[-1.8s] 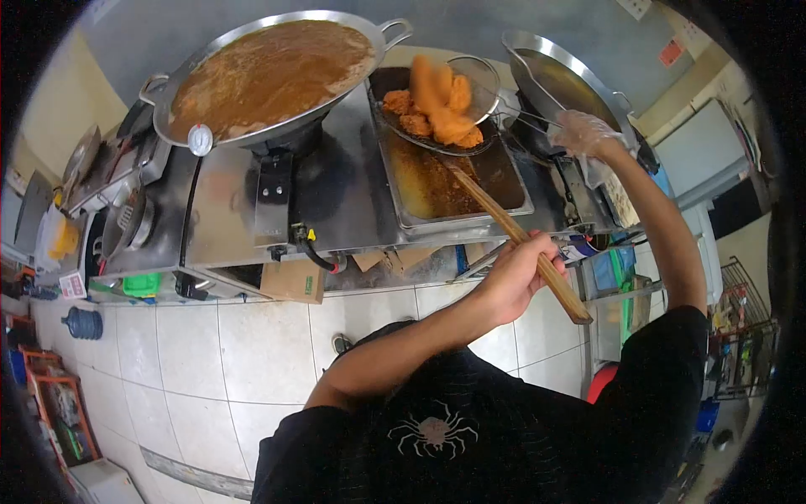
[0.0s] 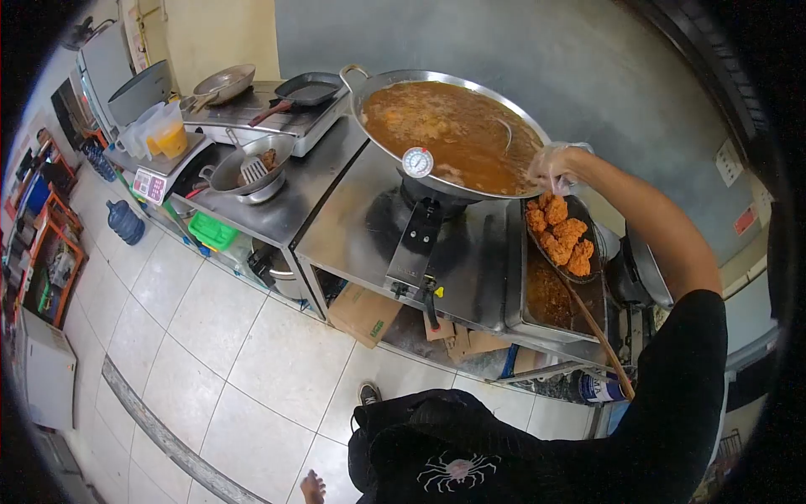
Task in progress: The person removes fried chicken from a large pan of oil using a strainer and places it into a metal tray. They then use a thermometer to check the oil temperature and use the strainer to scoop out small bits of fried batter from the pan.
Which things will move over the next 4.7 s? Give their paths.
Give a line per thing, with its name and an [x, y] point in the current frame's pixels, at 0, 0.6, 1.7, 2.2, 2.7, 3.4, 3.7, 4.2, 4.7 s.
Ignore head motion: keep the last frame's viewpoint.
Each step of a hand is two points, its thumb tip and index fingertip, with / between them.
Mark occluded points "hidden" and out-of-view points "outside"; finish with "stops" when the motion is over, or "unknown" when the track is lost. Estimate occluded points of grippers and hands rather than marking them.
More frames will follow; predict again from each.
fine mesh skimmer with wire handle: [496, 136] [422, 144] [467, 133] [492, 143] [487, 105] [477, 139] [492, 146] [443, 151] [432, 114]
dial probe thermometer: [417, 163] [417, 163] [431, 164] [430, 161] [429, 161] [435, 157] [434, 125] [419, 71] [414, 134]
left hand: [310, 466]/[317, 470] [328, 340]/[321, 331] [441, 194]/[444, 165] [437, 184]/[440, 161] [432, 181]/[436, 157] [436, 172]/[440, 147] [434, 135]/[441, 101] [430, 86]/[444, 47] [422, 154]/[423, 114]
right hand: [544, 177]/[551, 178] [480, 157]/[487, 167] [492, 138]/[495, 145] [520, 152]/[511, 150] [524, 140]/[529, 147] [510, 145]/[508, 151] [514, 152]/[521, 158] [507, 157]/[514, 171] [491, 141]/[488, 146]

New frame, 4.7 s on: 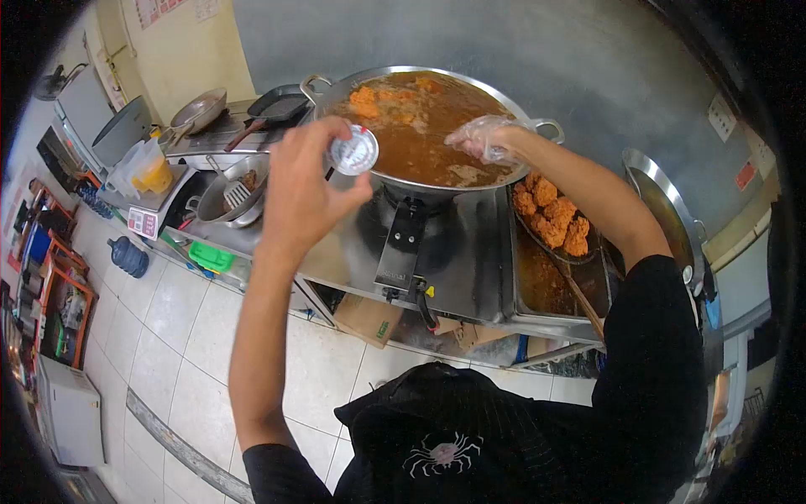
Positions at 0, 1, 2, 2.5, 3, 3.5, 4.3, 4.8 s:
fine mesh skimmer with wire handle: [388, 116] [405, 104] [413, 104] [439, 95] [494, 118] [628, 182] [616, 198] [612, 204]
dial probe thermometer: [354, 150] [385, 171] stops
batch of fried chicken pieces: [378, 98] [378, 99] [395, 98] [424, 92] [469, 92] [610, 161] [554, 204] [554, 204]
left hand: [358, 173]/[347, 133] [395, 183]/[385, 159] [340, 282]/[336, 285] [316, 434]/[323, 449] [406, 351]/[408, 360] [624, 336]/[625, 332] [607, 354]/[602, 343] [608, 347]/[608, 346]
right hand: [454, 133]/[452, 140] [444, 128]/[444, 135] [454, 123]/[461, 133] [497, 141]/[508, 162] [565, 171]/[556, 176] [676, 256]/[681, 267] [650, 281]/[652, 277] [636, 326]/[640, 324]

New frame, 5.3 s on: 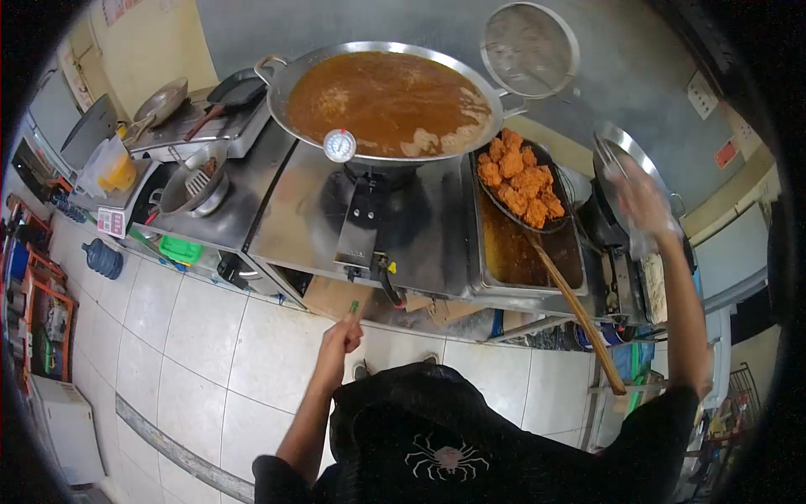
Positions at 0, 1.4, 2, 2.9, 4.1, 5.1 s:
fine mesh skimmer with wire handle: [530, 50] [345, 89] [337, 104] [337, 88] [578, 176] [583, 176]
pair of fried chicken pieces: hidden [337, 85] [307, 110] [327, 84] [565, 177] [564, 179]
left hand: [348, 314]/[356, 333] [308, 432]/[309, 433] [317, 444]/[320, 445] [308, 436]/[314, 443] [556, 298]/[560, 317] [615, 300]/[616, 309]
right hand: [617, 173]/[620, 175] [416, 107]/[424, 118] [411, 120]/[431, 130] [401, 119]/[407, 133] [644, 242]/[651, 235] [659, 197]/[663, 195]

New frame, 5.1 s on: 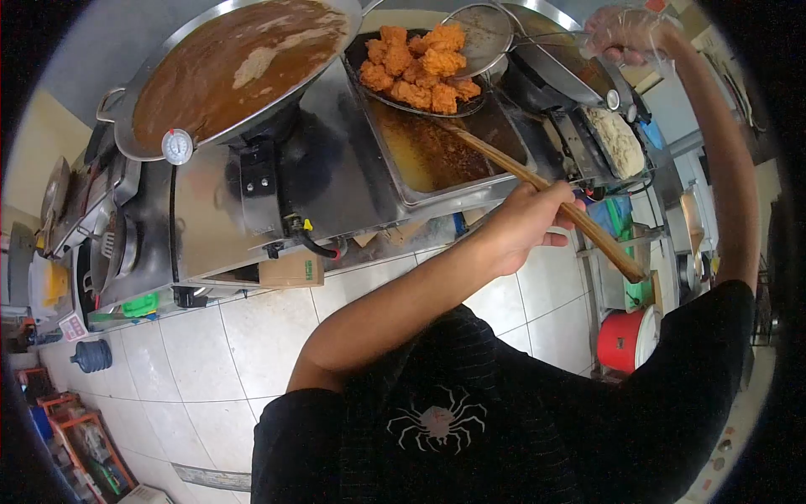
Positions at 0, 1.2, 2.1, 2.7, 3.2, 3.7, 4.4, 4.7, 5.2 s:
fine mesh skimmer with wire handle: [476, 40] [515, 56] outside outside [276, 30] [122, 121] [121, 123] [155, 74] [200, 41]
dial probe thermometer: [176, 146] [176, 146] [176, 146] [175, 146] [102, 125] [71, 95] [41, 209] [53, 233] [54, 192]
pair of fried chicken pieces: [443, 50] [392, 53] hidden hidden hidden hidden hidden hidden hidden
fried batter bits: hidden hidden hidden hidden hidden hidden [111, 134] [149, 77] [191, 47]
left hand: [570, 188]/[576, 199] [465, 229]/[478, 215] [174, 193]/[156, 185] [164, 161]/[141, 141] [81, 157]/[59, 127] unknown
right hand: [592, 41]/[598, 39] [582, 228]/[584, 222] [606, 186]/[608, 170] outside [316, 67]/[292, 73] [193, 102]/[199, 107] [219, 73]/[225, 91] [262, 46]/[258, 62] [374, 30]/[363, 44]

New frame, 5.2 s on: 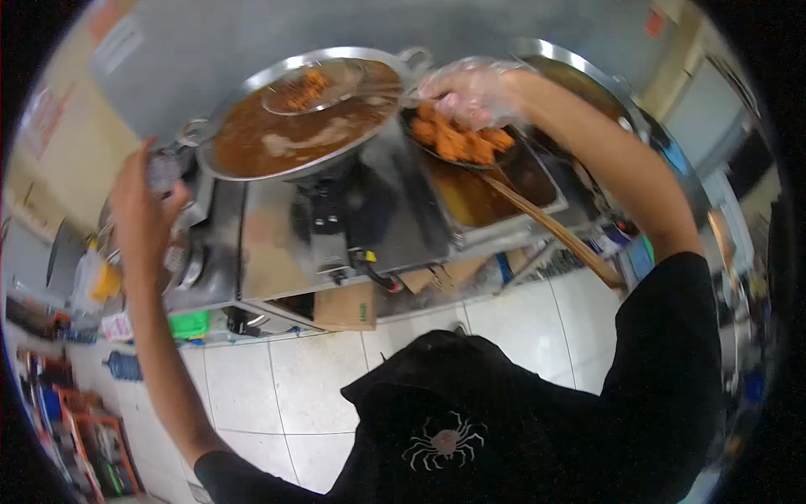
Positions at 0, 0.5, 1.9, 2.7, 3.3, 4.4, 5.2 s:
fine mesh skimmer with wire handle: [314, 87] [540, 163] [337, 70] [228, 131] [234, 141] [308, 76] [445, 76]
dial probe thermometer: [162, 171] [181, 120] [172, 142] [165, 133] [151, 216] [256, 189] [268, 173]
fried batter bits: [307, 89] [539, 163] hidden hidden hidden hidden hidden
left hand: [168, 179]/[153, 136] [179, 128]/[178, 90] [168, 158]/[158, 120] [164, 146]/[153, 111] [161, 220]/[137, 190] [266, 193]/[245, 168] [286, 191]/[262, 174]
right hand: [430, 91]/[423, 101] [624, 282]/[626, 260] [417, 109]/[419, 106] [275, 141]/[273, 141] [310, 132]/[306, 128] [390, 96]/[383, 86] [605, 161]/[607, 152]

